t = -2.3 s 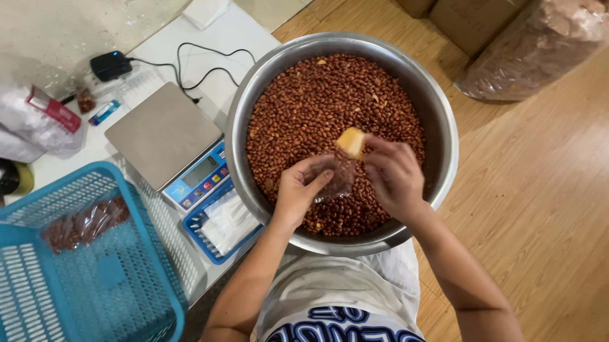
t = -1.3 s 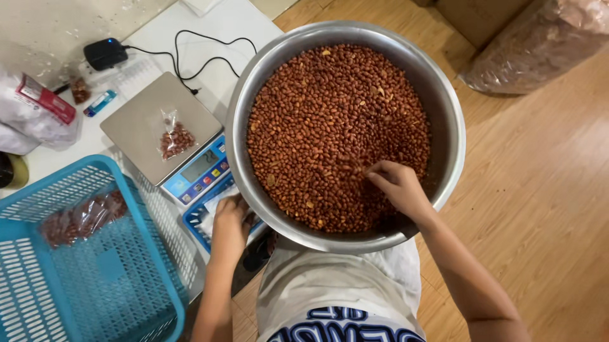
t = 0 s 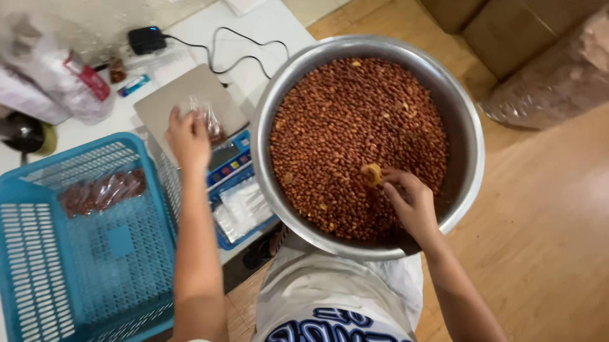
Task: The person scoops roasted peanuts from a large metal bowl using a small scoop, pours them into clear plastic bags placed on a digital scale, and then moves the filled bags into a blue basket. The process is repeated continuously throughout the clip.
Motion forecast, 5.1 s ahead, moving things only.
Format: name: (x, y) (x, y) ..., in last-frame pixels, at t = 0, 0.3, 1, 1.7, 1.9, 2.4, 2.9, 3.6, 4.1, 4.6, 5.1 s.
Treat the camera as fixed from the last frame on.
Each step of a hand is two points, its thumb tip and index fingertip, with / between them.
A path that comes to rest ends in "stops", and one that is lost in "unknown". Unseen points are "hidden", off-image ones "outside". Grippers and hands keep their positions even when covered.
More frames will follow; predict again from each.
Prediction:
small yellow scoop: (371, 174) (376, 173) (371, 168) (376, 157) (389, 163) (384, 169) (358, 160) (351, 174) (340, 178) (366, 172) (425, 153)
small clear peanut bag: hidden (166, 114) (351, 202) (304, 174) (211, 127) (201, 132) stops
small clear peanut bag: (209, 123) (202, 127) (202, 127) (202, 127) (201, 123) (196, 110) (348, 206) (357, 220) (342, 225) (109, 192) (143, 206)
left hand: (199, 116)/(196, 112) (161, 109)/(134, 91) (354, 199)/(359, 171) (303, 160)/(317, 161) (200, 116)/(202, 118) (183, 105)/(177, 94) (345, 191)/(357, 176) (363, 201)/(368, 195) (351, 190)/(355, 193) (122, 193)/(124, 189) (219, 181)/(221, 177)
right hand: (386, 181)/(382, 177) (392, 187)/(388, 186) (389, 188)/(384, 183) (391, 176)/(388, 172) (405, 179)/(401, 176) (398, 184)/(395, 180) (378, 169)/(370, 167) (370, 179)/(362, 180) (361, 180)/(353, 180) (386, 180)/(380, 178) (423, 160)/(428, 159)

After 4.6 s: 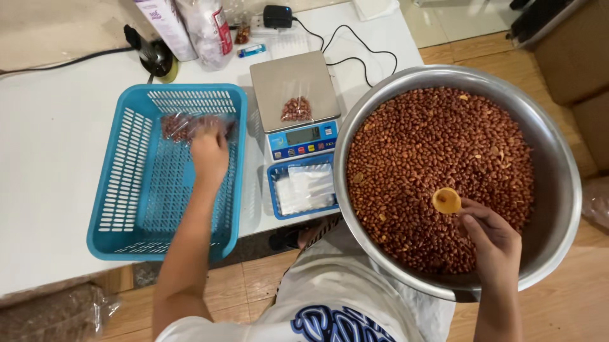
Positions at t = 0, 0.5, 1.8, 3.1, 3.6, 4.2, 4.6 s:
small yellow scoop: (446, 200) (509, 209) (448, 162) (490, 184) (427, 208) (436, 194) (442, 180)
small clear peanut bag: (219, 128) (237, 148) stops
small clear peanut bag: hidden hidden (405, 190) (297, 107) stops
small clear peanut bag: hidden hidden hidden hidden hidden (383, 159) (416, 195)
left hand: (217, 135)/(220, 133) (301, 156)/(303, 154) (412, 182)/(412, 168) (251, 140)/(251, 134) (317, 200)/(320, 196) (386, 163)/(383, 163) (424, 200)/(424, 178)
right hand: (466, 216)/(459, 212) (504, 215)/(509, 217) (458, 186)/(456, 179) (499, 201)/(501, 201) (450, 216)/(442, 214) (457, 211)/(449, 207) (451, 203)/(449, 199)

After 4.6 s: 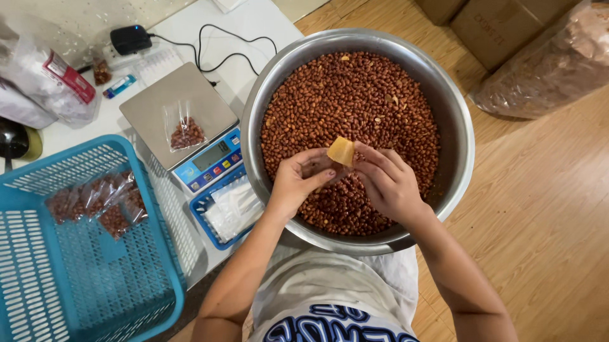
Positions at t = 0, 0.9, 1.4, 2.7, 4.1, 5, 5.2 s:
small yellow scoop: (341, 151) (359, 154) (350, 133) (359, 154) (363, 162) (359, 174) (392, 170)
small clear peanut bag: (185, 129) (137, 117) (319, 192) (178, 124) (225, 165) (87, 226) (87, 228)
small clear peanut bag: (328, 172) (182, 134) (182, 134) (295, 190) (191, 130) stops
left hand: (338, 173)/(331, 151) (128, 118)/(93, 106) (321, 188)/(326, 163) (288, 177)/(295, 158) (211, 148)/(223, 153) (75, 214)/(75, 209) (112, 218)/(95, 207)
right hand: (357, 169)/(353, 166) (375, 167)/(371, 166) (363, 156)/(361, 151) (377, 168)/(372, 165) (378, 178)/(375, 175) (374, 189)/(372, 184) (407, 186)/(405, 179)

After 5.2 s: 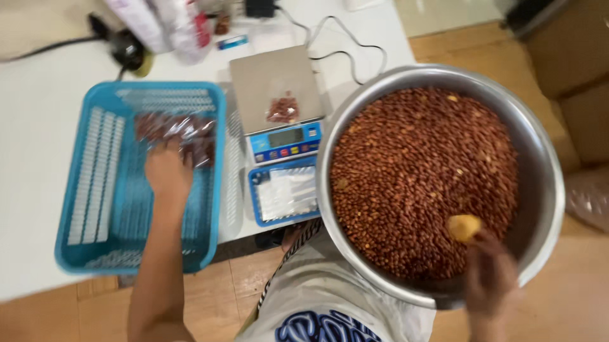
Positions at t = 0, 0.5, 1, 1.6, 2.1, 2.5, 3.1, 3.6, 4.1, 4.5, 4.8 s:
small yellow scoop: (464, 227) (411, 230) (435, 200) (460, 201) (425, 224) (428, 226) (455, 219) (405, 214) (419, 191) (426, 200) (413, 202)
small clear peanut bag: (283, 106) (283, 106) (283, 106) (283, 106) (255, 85) (149, 143) (150, 156) stops
small clear peanut bag: hidden hidden (380, 198) (368, 172) (283, 107) (283, 107) (283, 107) (283, 107) (283, 107) (283, 107) (266, 86)
small clear peanut bag: hidden hidden hidden hidden hidden hidden hidden (306, 168) (386, 202) (314, 133) (284, 107)
left hand: (187, 155)/(178, 139) (305, 204)/(311, 198) (387, 206)/(387, 192) (368, 159)/(370, 154) (253, 79)/(248, 61) (149, 137)/(150, 131) (301, 211)/(308, 193) (315, 169)/(309, 161) (393, 211)/(394, 190) (311, 120)/(311, 117) (280, 92)/(272, 82)
right hand: (473, 250)/(475, 242) (426, 239)/(426, 233) (453, 222)/(447, 218) (466, 220)/(463, 221) (437, 243)/(436, 237) (442, 243)/(441, 237) (456, 232)/(460, 229) (426, 226)/(417, 225) (431, 218)/(428, 213) (433, 213)/(434, 213) (430, 219)/(425, 215)

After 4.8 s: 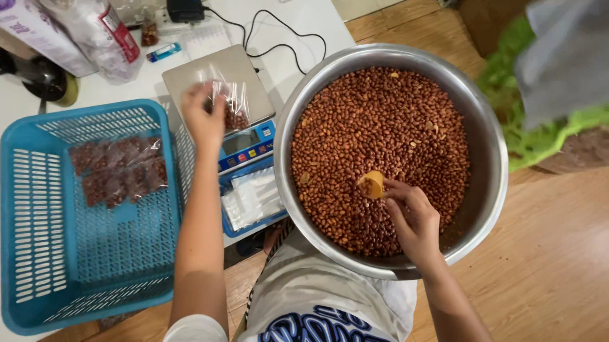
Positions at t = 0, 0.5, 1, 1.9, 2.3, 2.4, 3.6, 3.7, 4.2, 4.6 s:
small yellow scoop: (371, 184) (383, 177) (375, 168) (400, 170) (362, 197) (365, 193) (377, 179) (376, 179) (381, 183) (390, 161)
small clear peanut bag: (208, 93) (293, 166) (323, 204) (82, 193) stops
small clear peanut bag: (234, 112) (234, 112) (234, 112) (234, 112) (234, 112) (234, 112) hidden hidden (196, 71) (330, 215)
small clear peanut bag: hidden hidden hidden hidden (252, 176) (263, 177) (247, 112) (233, 111) (221, 107) (221, 107)
left hand: (223, 97)/(212, 88) (278, 150)/(281, 146) (323, 198)/(331, 193) (273, 203)/(275, 189) (246, 177)/(249, 172) (264, 169)/(257, 161) (227, 92)/(239, 91) (220, 92)/(225, 95) (192, 69)/(164, 55) (333, 195)/(343, 179)
right hand: (390, 197)/(385, 194) (399, 195)/(397, 191) (389, 192)/(386, 185) (406, 184)/(407, 179) (385, 199)/(377, 201) (385, 197)/(376, 199) (389, 187)/(387, 185) (390, 186)/(388, 184) (398, 197)/(394, 194) (402, 188)/(398, 180)

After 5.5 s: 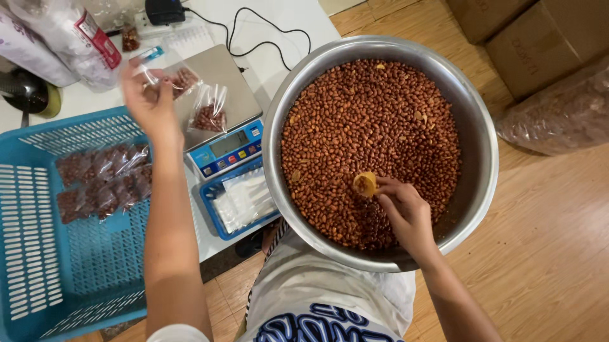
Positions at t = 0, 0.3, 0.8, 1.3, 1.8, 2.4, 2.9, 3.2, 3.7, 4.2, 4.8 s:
small yellow scoop: (364, 184) (373, 183) (358, 191) (361, 194) (367, 190) (364, 191) (394, 161) (382, 174) (361, 183) (382, 158) (363, 176)
small clear peanut bag: (208, 113) (208, 113) (208, 113) (208, 113) (257, 157) (223, 211) (178, 214) (156, 216) stops
small clear peanut bag: (173, 83) (246, 144) (336, 219) (215, 116) stops
small clear peanut bag: hidden hidden hidden hidden hidden hidden hidden hidden (266, 154) (356, 179) (226, 120)
left hand: (167, 81)/(140, 60) (215, 123)/(233, 134) (338, 218)/(340, 187) (202, 104)/(197, 102) (245, 142)/(253, 141) (227, 210)/(238, 207) (154, 193)/(156, 188) (267, 204)/(270, 195) (255, 151)/(264, 145) (356, 189)/(357, 170) (212, 104)/(212, 105)
right hand: (381, 196)/(377, 194) (391, 196)/(385, 193) (375, 214)/(369, 208) (375, 203)/(372, 200) (384, 205)/(380, 202) (383, 214)/(378, 207) (406, 174)/(409, 172) (390, 185)/(390, 182) (384, 188)/(374, 188) (398, 183)/(395, 176) (376, 186)/(374, 184)

